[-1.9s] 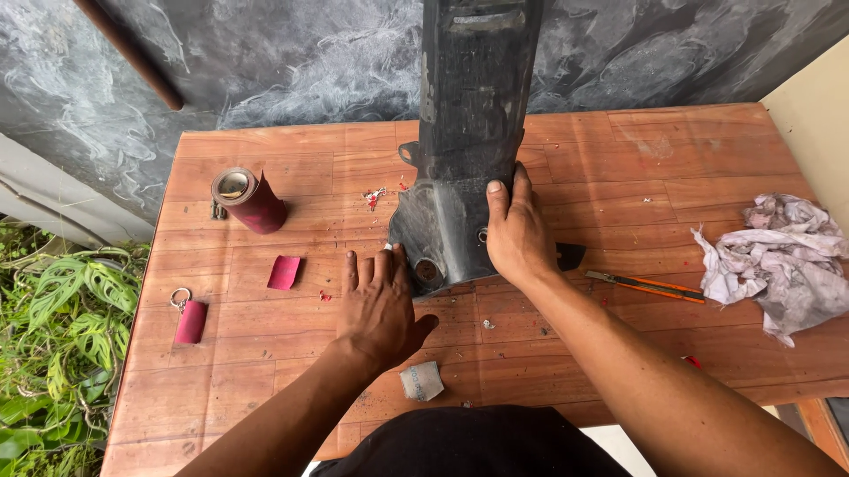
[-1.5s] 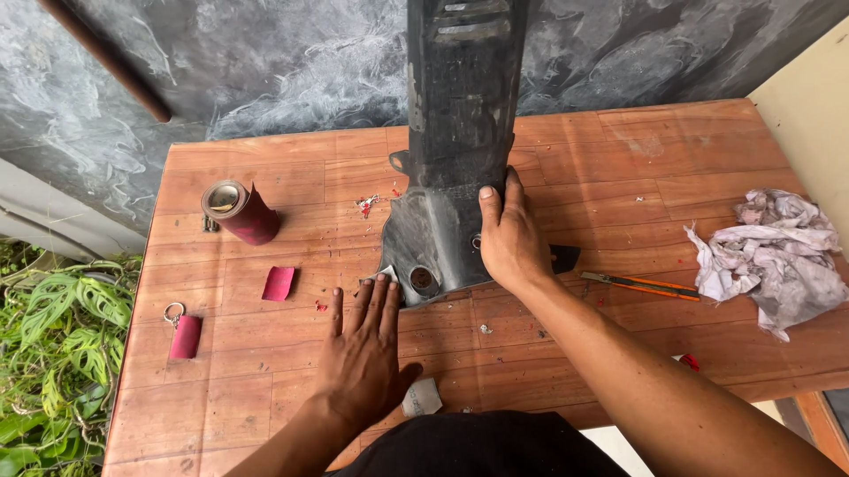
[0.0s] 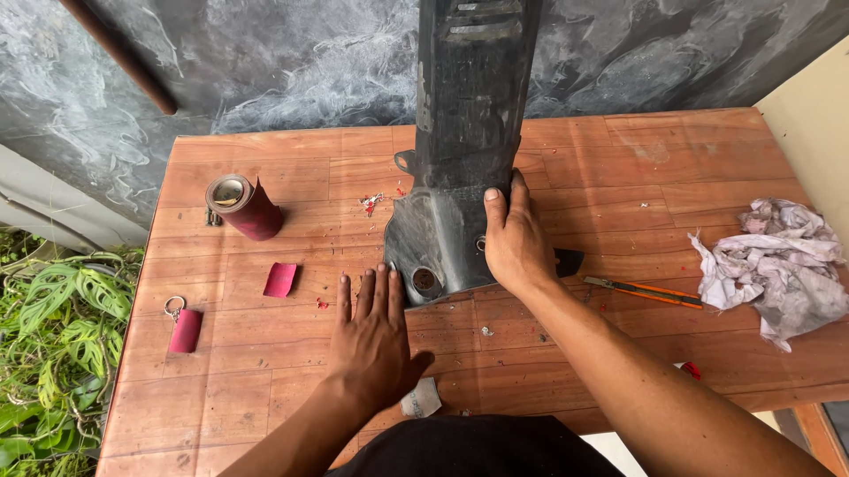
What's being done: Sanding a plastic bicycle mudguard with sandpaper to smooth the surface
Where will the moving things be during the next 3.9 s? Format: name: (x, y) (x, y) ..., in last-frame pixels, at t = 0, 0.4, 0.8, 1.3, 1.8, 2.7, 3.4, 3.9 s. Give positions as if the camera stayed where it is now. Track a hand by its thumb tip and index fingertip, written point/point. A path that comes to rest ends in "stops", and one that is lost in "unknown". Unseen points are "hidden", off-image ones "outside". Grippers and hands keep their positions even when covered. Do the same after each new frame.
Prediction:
small white-backed sandpaper piece: (390, 268) (386, 251) (395, 274) (391, 269) (390, 263) hidden hidden hidden
left hand: (438, 353)/(398, 272) (438, 330)/(392, 256) (431, 363)/(403, 279) (432, 363)/(397, 277) (436, 349)/(396, 268) (433, 315)/(387, 243) (459, 236)/(407, 220) (463, 266)/(411, 248)

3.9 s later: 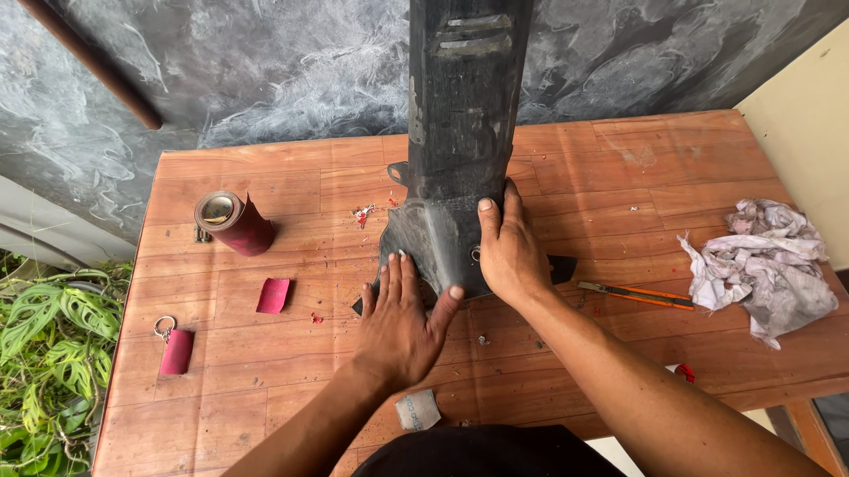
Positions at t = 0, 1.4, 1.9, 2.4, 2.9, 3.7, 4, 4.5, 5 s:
left hand: (461, 280)/(407, 262) (440, 251)/(402, 246) (441, 244)/(401, 240) (424, 205)/(389, 216) (452, 260)/(408, 251) (445, 230)/(401, 231) (448, 233)/(405, 233) (443, 221)/(402, 227) (424, 194)/(389, 210)

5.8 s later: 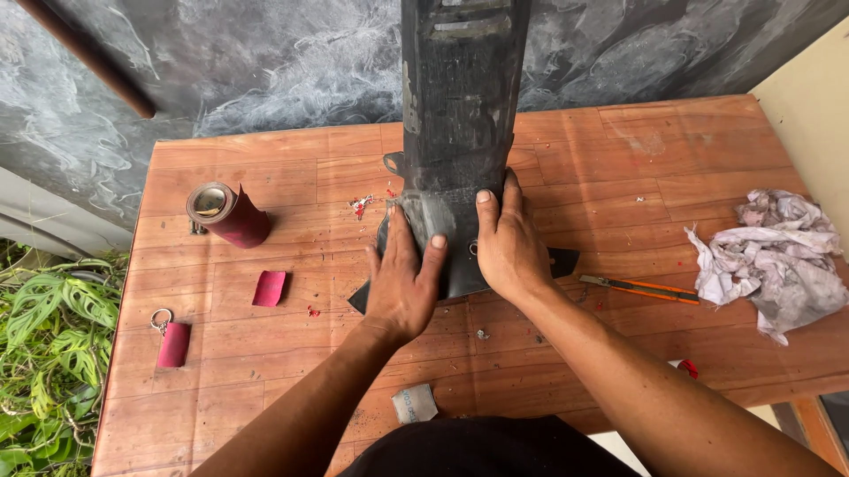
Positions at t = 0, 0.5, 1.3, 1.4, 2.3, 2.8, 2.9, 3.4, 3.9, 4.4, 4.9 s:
small white-backed sandpaper piece: hidden hidden hidden hidden hidden hidden hidden (495, 239) (521, 230) (513, 207) hidden
left hand: (443, 232)/(401, 212) (437, 221)/(395, 217) (444, 237)/(399, 234) (443, 232)/(398, 230) (428, 197)/(388, 210) (492, 289)/(449, 205) (496, 303)/(474, 210) (507, 295)/(495, 196) (501, 275)/(408, 180) (499, 269)/(397, 175) (501, 263)/(397, 169)
right hand: (488, 191)/(508, 172) (490, 190)/(508, 173) (487, 188)/(508, 170) (488, 188)/(509, 171) (488, 190)/(508, 174) (495, 200)/(512, 167) (497, 201)/(501, 175) (492, 213)/(494, 187) (531, 232)/(524, 211) (503, 208)/(503, 221) (494, 204)/(505, 225)

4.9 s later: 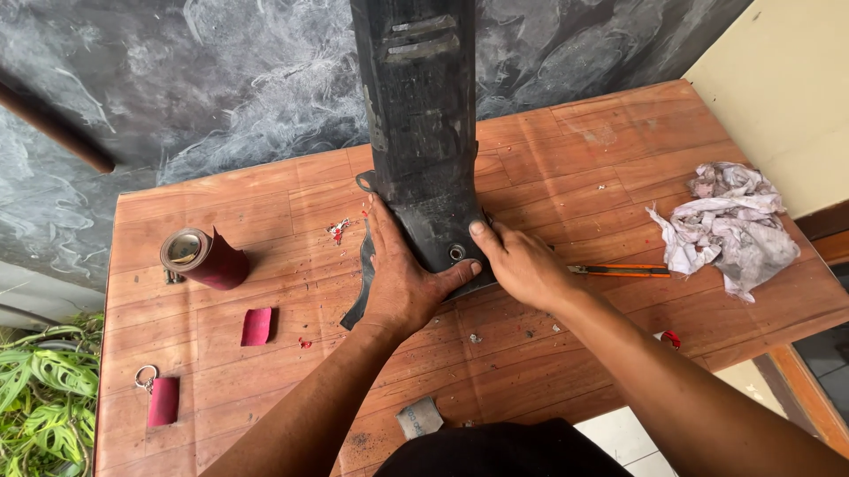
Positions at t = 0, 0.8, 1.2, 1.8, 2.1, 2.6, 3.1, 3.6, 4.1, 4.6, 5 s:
black plastic mudguard: (424, 166) (427, 165) (435, 163) (440, 163) (440, 165) (441, 163) (442, 164) (442, 162) (442, 160) (442, 160) (501, 150)
left hand: (483, 267)/(370, 191) (488, 272)/(371, 191) (488, 271)/(378, 186) (490, 256)/(379, 184) (492, 260)/(380, 182) (492, 261)/(377, 182) (492, 260)/(382, 182) (489, 257)/(380, 180) (488, 256)/(383, 181) (490, 259)/(382, 180) (516, 257)/(436, 153)
right hand: (468, 211)/(481, 230) (470, 209)/(477, 219) (471, 219)/(478, 240) (463, 219)/(478, 234) (474, 201)/(477, 210) (478, 218)/(479, 229) (482, 209)/(479, 227) (480, 212)/(479, 228) (480, 212)/(484, 239) (480, 218)/(494, 234) (501, 261)/(517, 215)

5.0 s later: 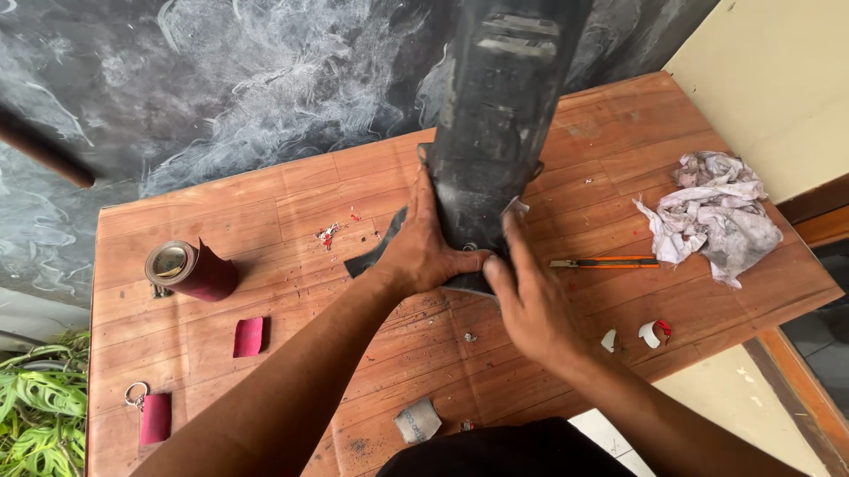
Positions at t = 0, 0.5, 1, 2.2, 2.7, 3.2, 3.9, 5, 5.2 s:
black plastic mudguard: (487, 150) (501, 144) stops
small white-backed sandpaper piece: (516, 211) (523, 151) (567, 68) (495, 141) (474, 150) (501, 161) (527, 157) (519, 119) (525, 84)
left hand: (506, 257)/(423, 156) (509, 260)/(442, 154) (496, 259)/(436, 147) (493, 262)/(433, 148) (492, 261)/(433, 151) (489, 254)/(428, 169) stops
right hand: (492, 261)/(506, 214) (497, 228)/(517, 156) (523, 164)/(549, 78) (499, 211)/(482, 152) (487, 213)/(461, 164) (488, 232)/(487, 170) (494, 226)/(518, 160) (499, 198)/(505, 127) (499, 181)/(505, 102)

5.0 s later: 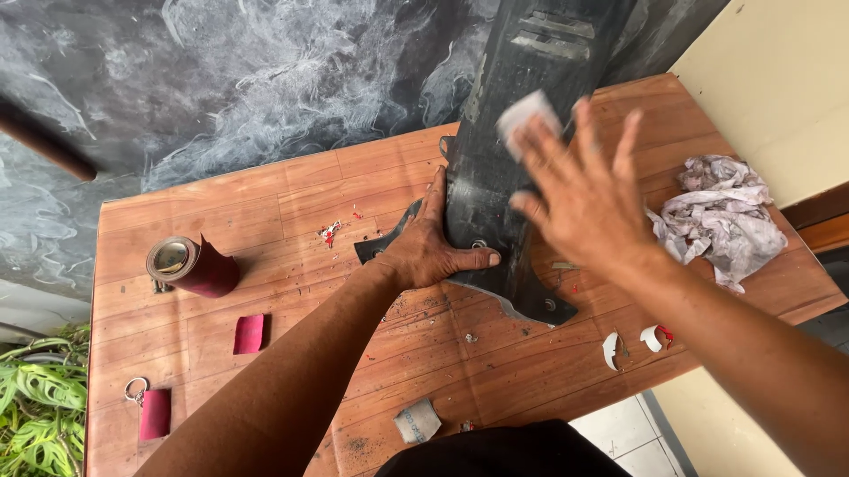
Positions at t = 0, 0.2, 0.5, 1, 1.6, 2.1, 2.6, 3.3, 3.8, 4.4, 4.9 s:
small white-backed sandpaper piece: (529, 122) (536, 86) (507, 157) (514, 209) (523, 248) (528, 268) (531, 266) (542, 213) (528, 178) (515, 177) (492, 183)
left hand: (496, 259)/(436, 169) (496, 259)/(438, 166) (495, 259)/(438, 168) (498, 259)/(441, 171) (502, 251)/(440, 174) (500, 252)/(438, 173) (504, 254)/(439, 173) (501, 248)/(440, 174) (498, 236)/(438, 172) (492, 239)/(438, 175) (484, 240)/(432, 175)
right hand: (507, 202)/(514, 129) (508, 185)/(515, 105) (497, 230)/(496, 162) (488, 269)/(501, 216) (480, 303)/(514, 251) (492, 321)/(526, 268) (490, 283)/(529, 257) (503, 245)/(537, 217) (492, 241)/(519, 178) (498, 253)/(505, 178) (483, 270)/(482, 196)

